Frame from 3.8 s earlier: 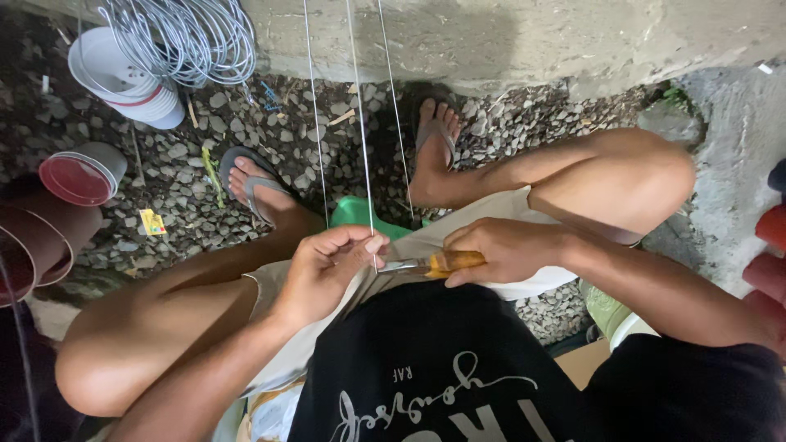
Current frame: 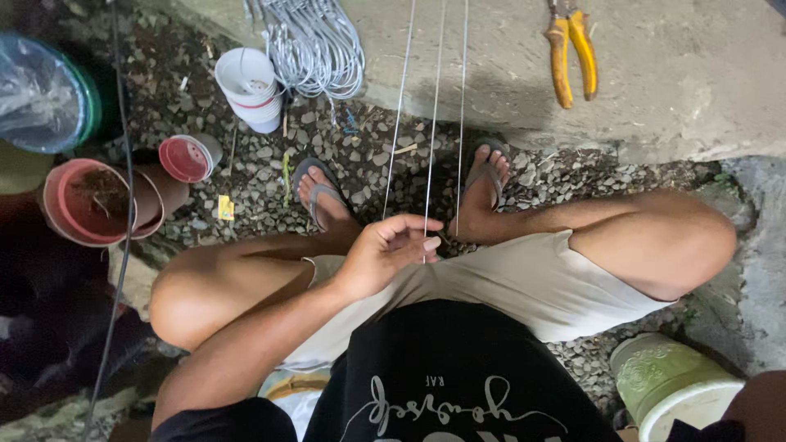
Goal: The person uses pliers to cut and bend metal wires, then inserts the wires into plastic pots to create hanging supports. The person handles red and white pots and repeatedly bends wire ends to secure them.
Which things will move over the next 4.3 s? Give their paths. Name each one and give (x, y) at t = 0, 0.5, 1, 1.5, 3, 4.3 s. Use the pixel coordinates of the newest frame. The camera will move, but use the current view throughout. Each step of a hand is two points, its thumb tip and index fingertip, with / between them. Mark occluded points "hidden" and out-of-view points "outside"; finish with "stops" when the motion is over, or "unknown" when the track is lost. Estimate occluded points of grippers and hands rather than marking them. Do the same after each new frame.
yellow-handled pliers: (566, 27) (566, 27) (566, 27) (566, 27) hidden (487, 277)
three-strand wire hanger: (435, 123) (438, 121) (433, 71) (482, 59) (427, 142) (432, 164)
left hand: (429, 247)/(437, 228) (432, 250)/(441, 230) (424, 240)/(434, 229) (393, 210)/(403, 196) (419, 249)/(434, 235) (426, 256)/(439, 250)

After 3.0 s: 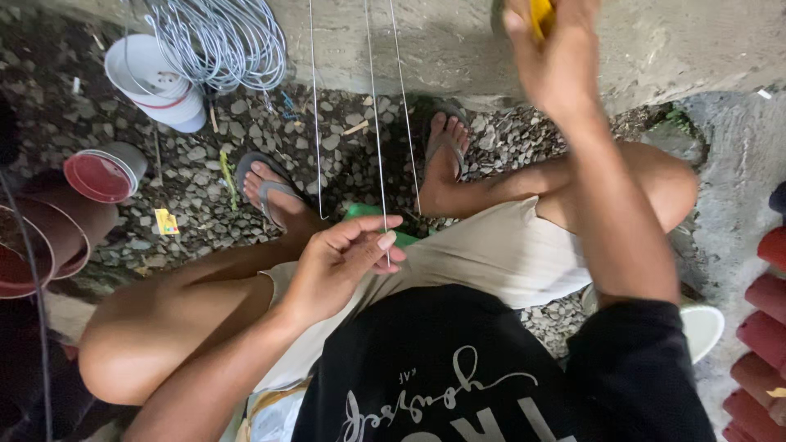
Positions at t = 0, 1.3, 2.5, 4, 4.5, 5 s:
yellow-handled pliers: hidden (459, 263) (459, 261) (521, 3) (513, 4) (513, 4)
three-strand wire hanger: (376, 123) (385, 148) (390, 144) (373, 92) (387, 77) (378, 50)
left hand: (385, 242)/(399, 222) (393, 250)/(406, 239) (397, 254)/(404, 256) (397, 257)/(401, 239) (411, 254)/(414, 238) (397, 238)/(399, 221)

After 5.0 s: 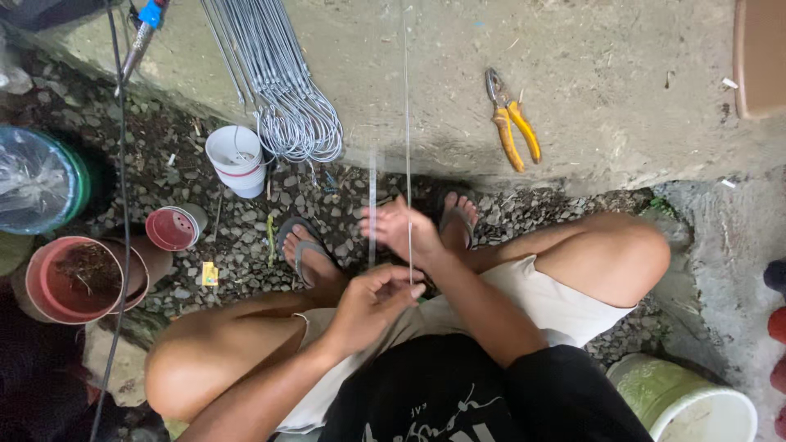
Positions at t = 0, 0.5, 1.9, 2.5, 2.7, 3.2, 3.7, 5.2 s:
yellow-handled pliers: (508, 114) (508, 114) (516, 214) (484, 315) (481, 315) (479, 316) (475, 323) (472, 327)
three-strand wire hanger: (408, 141) (431, 120) (410, 199) (419, 212) (420, 213) (419, 210) (415, 210) (408, 213)
left hand: (416, 291)/(418, 277) (360, 240)/(366, 231) (411, 287)/(422, 279) (420, 292)/(431, 286) (422, 295)/(431, 287) (421, 294)/(430, 286) (417, 289)/(425, 291) (408, 296)/(417, 296)
right hand: (398, 191)/(374, 206) (426, 185)/(419, 187) (514, 235)/(531, 211) (499, 343)/(490, 327) (496, 343)/(490, 325) (491, 342)/(485, 324) (480, 346)/(480, 327) (484, 340)/(503, 359)

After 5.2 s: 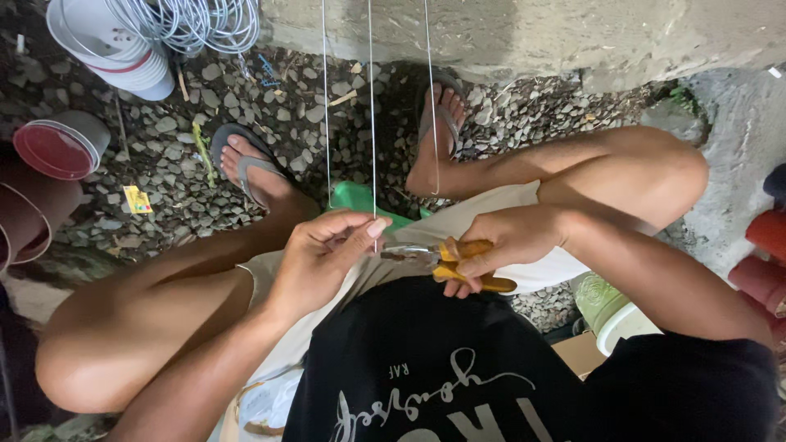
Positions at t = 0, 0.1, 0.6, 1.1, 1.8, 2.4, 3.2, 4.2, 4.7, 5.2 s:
yellow-handled pliers: (450, 259) (449, 258) (445, 259) (442, 257) (444, 221) outside outside stops
three-strand wire hanger: (372, 123) (368, 120) (371, 118) (371, 114) (357, 71) outside outside outside outside outside
small white plastic pot: (102, 28) (102, 28) (102, 28) (102, 28) (102, 28) (102, 28) (102, 28) (102, 28) (129, 28) (138, 53)
left hand: (376, 231)/(387, 228) (376, 231)/(386, 227) (378, 234)/(388, 230) (376, 233)/(385, 231) (365, 204)/(373, 200) (378, 159)/(390, 156) (381, 118)/(392, 111) (184, 202)/(187, 165) (112, 9)/(85, 12) (99, 48)/(94, 50)
right hand: (462, 272)/(481, 288) (461, 268)/(482, 286) (456, 264)/(480, 282) (445, 278)/(471, 286) (453, 237)/(468, 240) outside outside/(701, 439) (398, 114)/(385, 110) (418, 128)/(409, 125) (411, 137)/(405, 132)

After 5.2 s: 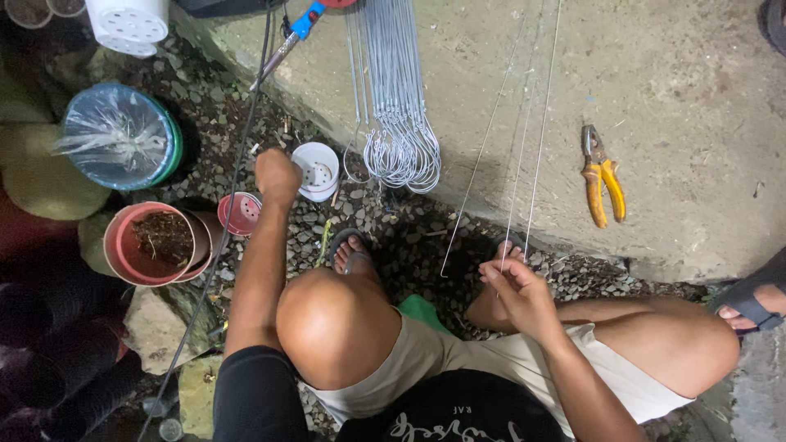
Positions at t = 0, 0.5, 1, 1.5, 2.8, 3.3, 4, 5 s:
three-strand wire hanger: (523, 138) (521, 135) (519, 133) (517, 145) (512, 175) (496, 204) (501, 220) (500, 223)
small white plastic pot: (314, 168) (312, 171) (299, 157) (363, 212) (459, 292) (468, 319) (502, 322) (500, 328)
left hand: (291, 159)/(285, 159) (293, 164)/(283, 153) (278, 162)/(268, 150) (318, 200)/(326, 196) (436, 234)/(442, 234) (446, 315)/(443, 308) (469, 335)/(479, 317) (469, 340)/(477, 324)
right hand: (488, 271)/(483, 266) (490, 272)/(484, 267) (487, 263)/(480, 253) (491, 255)/(484, 246) (487, 241)/(493, 253) (477, 282)/(478, 289) (479, 308)/(490, 308) (480, 313)/(488, 318)

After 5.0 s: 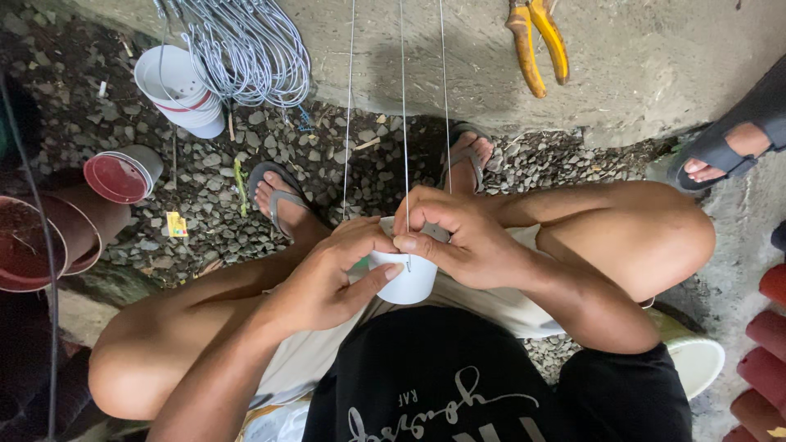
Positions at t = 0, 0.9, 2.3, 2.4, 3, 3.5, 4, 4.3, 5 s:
three-strand wire hanger: (405, 125) (406, 126) (409, 128) (410, 128) (411, 137) (413, 139) (415, 139) (409, 139) (411, 127)
small white plastic pot: (404, 266) (402, 271) (401, 276) (402, 276) (405, 285) (406, 287) (406, 285) (403, 283) (400, 278)
left hand: (396, 273)/(402, 254) (397, 272)/(400, 256) (397, 278)/(404, 260) (400, 278)/(403, 262) (400, 284)/(408, 267) (402, 288)/(412, 270) (401, 287)/(410, 268) (400, 284)/(408, 267) (412, 273)/(402, 255)
right hand: (400, 242)/(412, 244) (401, 240)/(412, 244) (405, 243)/(416, 249) (405, 244)/(416, 249) (408, 269)/(418, 262) (407, 271)/(420, 264) (408, 268)/(421, 261) (405, 265)/(415, 261) (401, 252)/(410, 247)

